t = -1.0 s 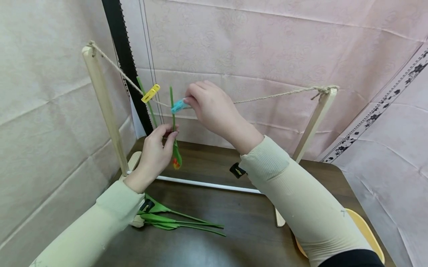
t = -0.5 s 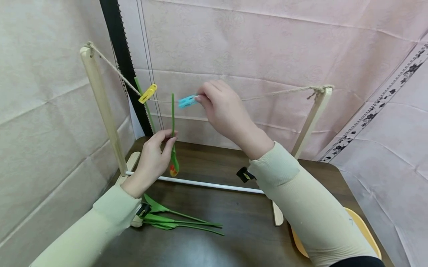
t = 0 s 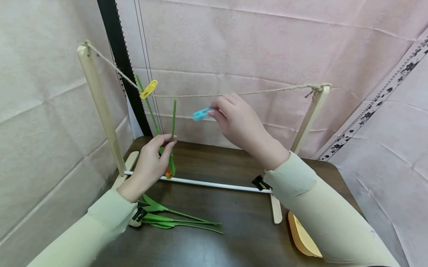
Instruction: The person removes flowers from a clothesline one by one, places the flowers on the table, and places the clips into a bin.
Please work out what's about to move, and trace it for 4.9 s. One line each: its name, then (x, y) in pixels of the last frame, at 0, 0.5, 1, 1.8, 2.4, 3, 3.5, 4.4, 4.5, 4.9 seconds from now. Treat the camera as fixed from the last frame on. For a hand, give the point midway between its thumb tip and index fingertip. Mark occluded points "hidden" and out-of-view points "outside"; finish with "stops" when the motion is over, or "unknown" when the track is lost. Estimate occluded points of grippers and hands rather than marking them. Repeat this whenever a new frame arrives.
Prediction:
orange-yellow tulip: (172, 142) (180, 152) (180, 180) (168, 202) (165, 210) (164, 213) stops
light blue clothespin: (203, 114) (234, 151) (258, 176) (300, 201) (306, 227) (306, 230) (306, 231) stops
left hand: (174, 142) (182, 154) (189, 179) (183, 202) (181, 212) (176, 215) (177, 215) (182, 191) (182, 184) (165, 158)
right hand: (209, 112) (238, 153) (261, 179) (304, 203) (308, 228) (308, 231) (308, 232) (292, 201) (286, 194) (265, 174)

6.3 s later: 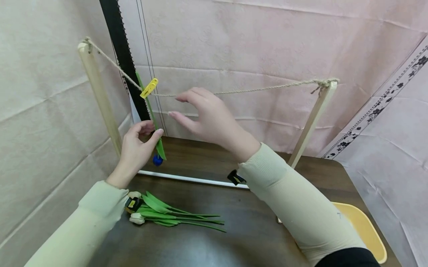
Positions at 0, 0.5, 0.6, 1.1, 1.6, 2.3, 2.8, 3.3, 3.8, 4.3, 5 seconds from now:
blue tulip: (154, 125) (155, 124) (156, 124) (154, 123) (153, 125) (154, 128) (158, 136) (169, 149) (174, 165) (180, 180) (179, 197)
yellow clothespin: (149, 88) (149, 88) (149, 88) (145, 93) (142, 94) (152, 84) (186, 107) (219, 139) (245, 165) (288, 189) (318, 213)
left hand: (156, 126) (155, 123) (155, 122) (154, 123) (154, 126) (155, 131) (158, 136) (171, 149) (182, 167) (186, 183) (187, 200)
right hand: (172, 107) (152, 86) (151, 84) (146, 88) (145, 91) (157, 82) (191, 106) (221, 141) (246, 167) (291, 192) (319, 213)

